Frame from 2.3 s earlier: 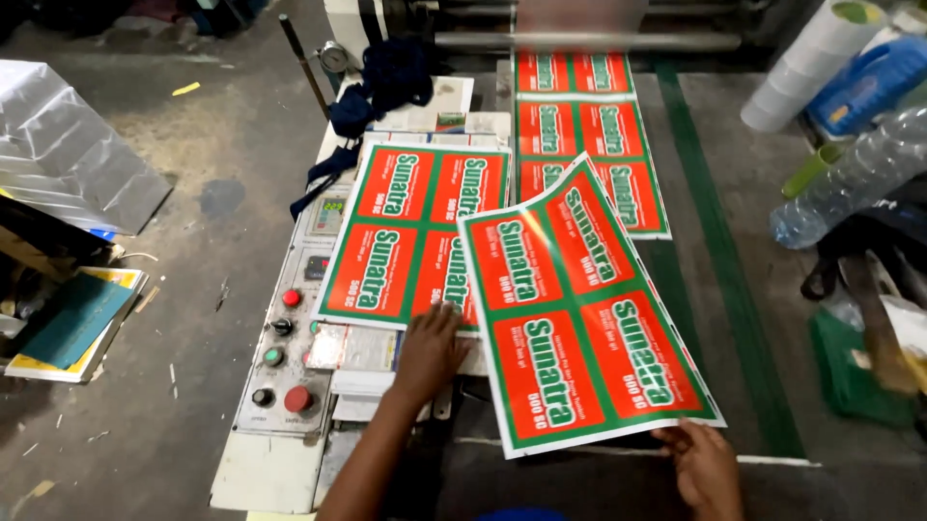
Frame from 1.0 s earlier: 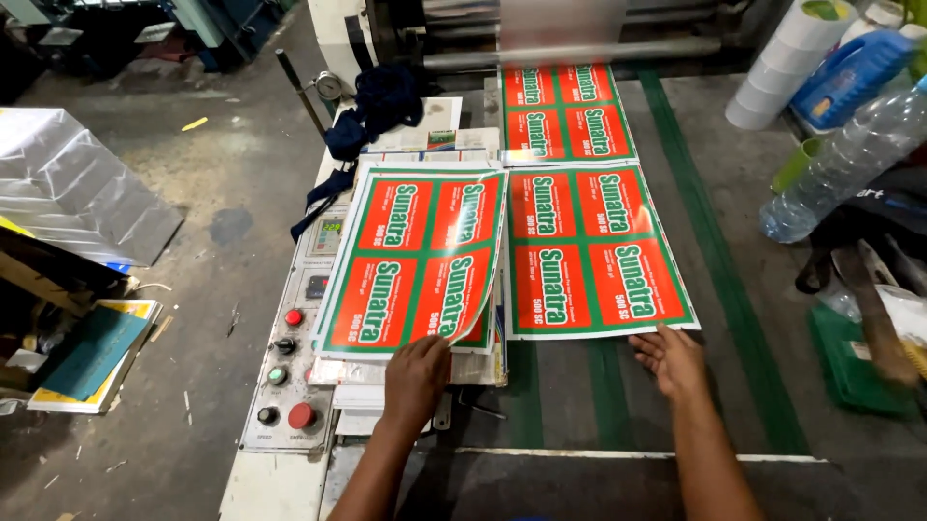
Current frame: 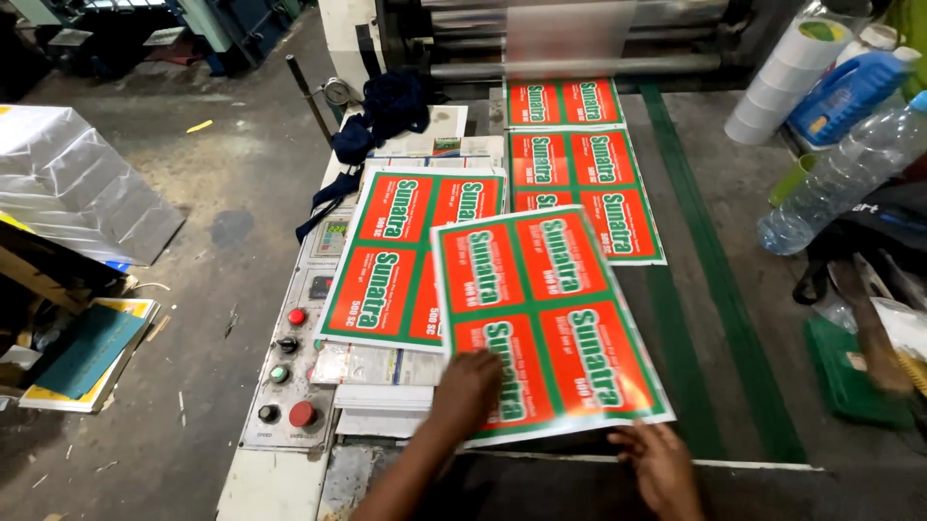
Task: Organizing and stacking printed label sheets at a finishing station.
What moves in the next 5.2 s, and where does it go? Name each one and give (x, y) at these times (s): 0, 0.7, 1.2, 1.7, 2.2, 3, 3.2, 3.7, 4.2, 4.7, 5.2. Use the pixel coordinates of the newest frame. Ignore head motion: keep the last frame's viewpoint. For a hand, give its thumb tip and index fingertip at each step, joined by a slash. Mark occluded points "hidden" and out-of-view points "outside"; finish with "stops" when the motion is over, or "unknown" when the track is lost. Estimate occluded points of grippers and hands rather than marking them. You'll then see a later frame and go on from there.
red and green Sunatra label sheet: (539, 311) (606, 318) (595, 266) (557, 110) stops
red and green Sunatra label sheet: (413, 252) (428, 254) (424, 249) (492, 312) (554, 322) (613, 335) (604, 311) (593, 156) stops
red and green Sunatra label sheet: hidden hidden hidden (420, 229) (420, 229) (443, 253) (437, 262) (449, 277) (503, 315) (612, 334) (606, 337)
left hand: (499, 380)/(499, 369) (450, 356)/(453, 349) (452, 352)/(451, 342) (569, 429)/(565, 415) (491, 373)/(491, 361) (455, 353)/(455, 348) (463, 358)/(458, 362) (501, 393)/(499, 379) (548, 423)/(549, 403) (458, 369)/(450, 341) (447, 344)/(444, 337)
right hand: (638, 420)/(629, 417) (707, 435)/(699, 433) (688, 381)/(676, 377) (578, 424)/(566, 417) (660, 429)/(652, 423) (715, 459)/(711, 450) (696, 419)/(692, 412) (653, 427)/(645, 414) (623, 430)/(614, 420) (736, 467)/(729, 456) (722, 471)/(717, 463)

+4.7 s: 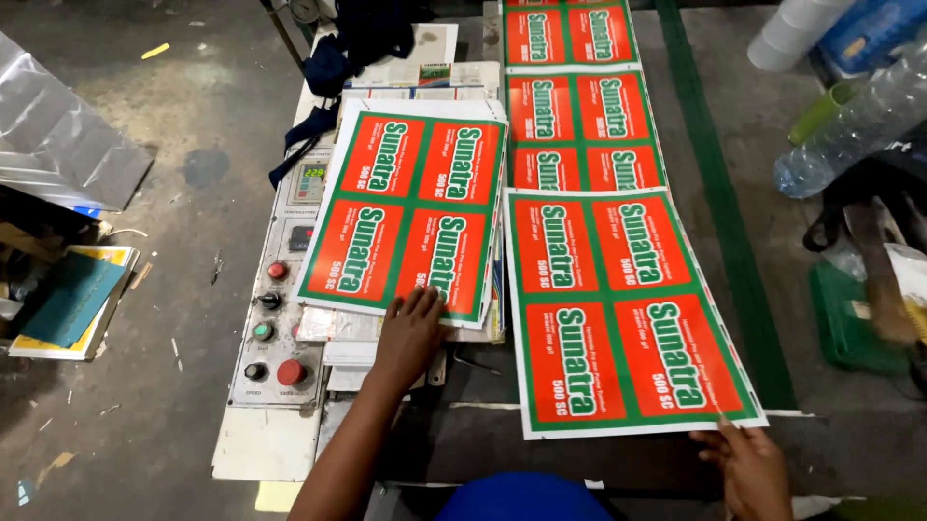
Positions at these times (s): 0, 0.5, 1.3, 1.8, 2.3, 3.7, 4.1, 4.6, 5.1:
red and green Sunatra label sheet: (614, 300) (609, 306) (587, 89) stops
red and green Sunatra label sheet: (410, 210) (410, 214) (440, 296) (537, 376) (642, 373) (642, 108) stops
red and green Sunatra label sheet: hidden hidden (409, 211) (409, 211) (409, 211) (444, 348) (473, 358) (594, 335) (639, 361)
left hand: (449, 327)/(440, 298) (435, 304)/(432, 297) (491, 372)/(489, 362) (556, 428)/(559, 404) (458, 325)/(436, 287) (513, 400)/(510, 385) (559, 449)/(562, 425) (448, 324)/(430, 288) (425, 329)/(421, 306)
right hand: (724, 418)/(718, 407) (710, 422)/(704, 414) (652, 391)/(645, 376) (604, 416)/(593, 402) (710, 444)/(704, 432) (622, 411)/(613, 393) (578, 406)/(567, 391) (693, 419)/(691, 404) (724, 452)/(721, 437)

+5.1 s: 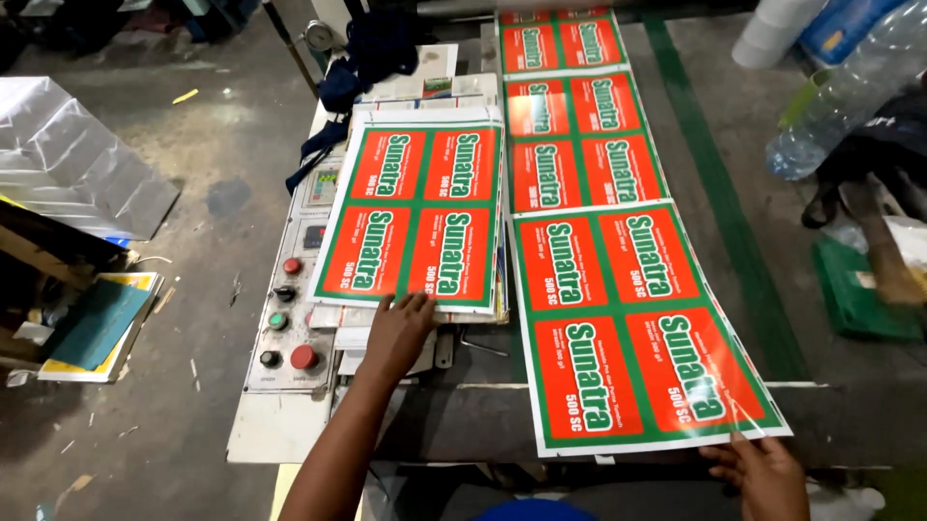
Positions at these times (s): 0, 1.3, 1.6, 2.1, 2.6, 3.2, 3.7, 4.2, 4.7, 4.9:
red and green Sunatra label sheet: (627, 314) (571, 64) stops
red and green Sunatra label sheet: (416, 208) (445, 234) (496, 282) (575, 299) (622, 311) (612, 285) (555, 64) stops
red and green Sunatra label sheet: hidden (376, 191) (376, 191) (376, 191) (376, 191) (419, 224) (434, 259) (522, 313) (596, 299) (620, 310)
left hand: (433, 322)/(430, 301) (483, 340)/(482, 324) (551, 404)/(553, 379) (468, 325)/(467, 305) (422, 300)/(429, 289) (425, 295)/(425, 288) (453, 333)/(452, 316) (560, 410)/(561, 387) (459, 311)/(463, 298) (441, 307)/(433, 278)
right hand: (735, 434)/(732, 421) (616, 394)/(608, 377) (562, 387)/(549, 382) (656, 390)/(651, 381) (703, 413)/(697, 404) (675, 364)/(672, 354) (665, 366)/(659, 351) (578, 384)/(566, 381) (674, 393)/(669, 382) (709, 408)/(702, 398)

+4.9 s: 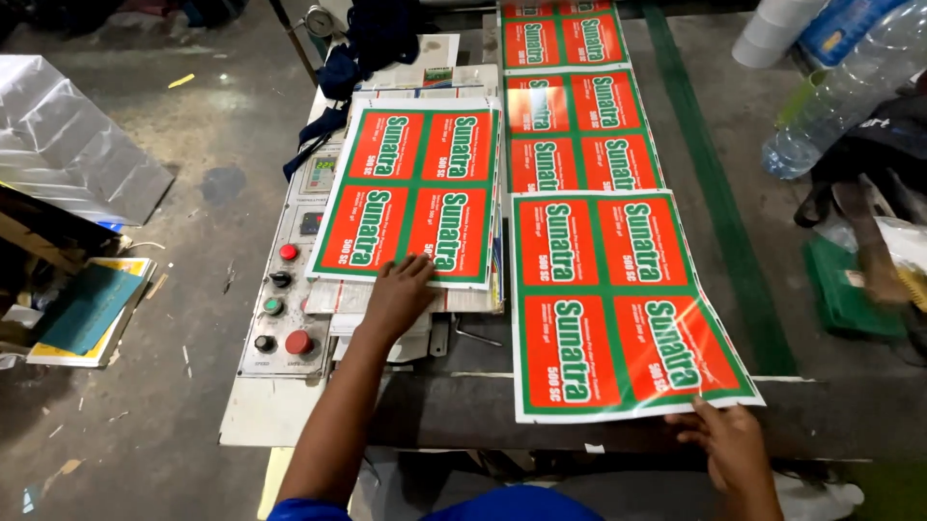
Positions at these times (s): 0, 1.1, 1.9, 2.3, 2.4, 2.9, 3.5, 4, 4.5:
red and green Sunatra label sheet: (611, 294) (575, 146) stops
red and green Sunatra label sheet: (413, 187) (426, 222) (505, 282) (566, 279) (582, 280) (612, 296) (596, 244) (567, 198) (567, 198)
red and green Sunatra label sheet: hidden (406, 185) (406, 185) (406, 185) (406, 185) (413, 185) (411, 198) (439, 279) (469, 304)
left hand: (437, 296)/(430, 266) (455, 321)/(454, 308) (530, 368)/(528, 348) (461, 296)/(462, 279) (456, 294)/(456, 268) (437, 276)/(438, 275) (436, 286)/(433, 287) (533, 376)/(535, 356) (547, 379)/(539, 360)
right hand: (699, 399)/(692, 390) (667, 374)/(662, 359) (611, 380)/(602, 374) (662, 386)/(654, 379) (680, 391)/(673, 383) (713, 408)/(707, 398) (681, 348)/(673, 340) (572, 380)/(563, 362) (600, 376)/(590, 369)

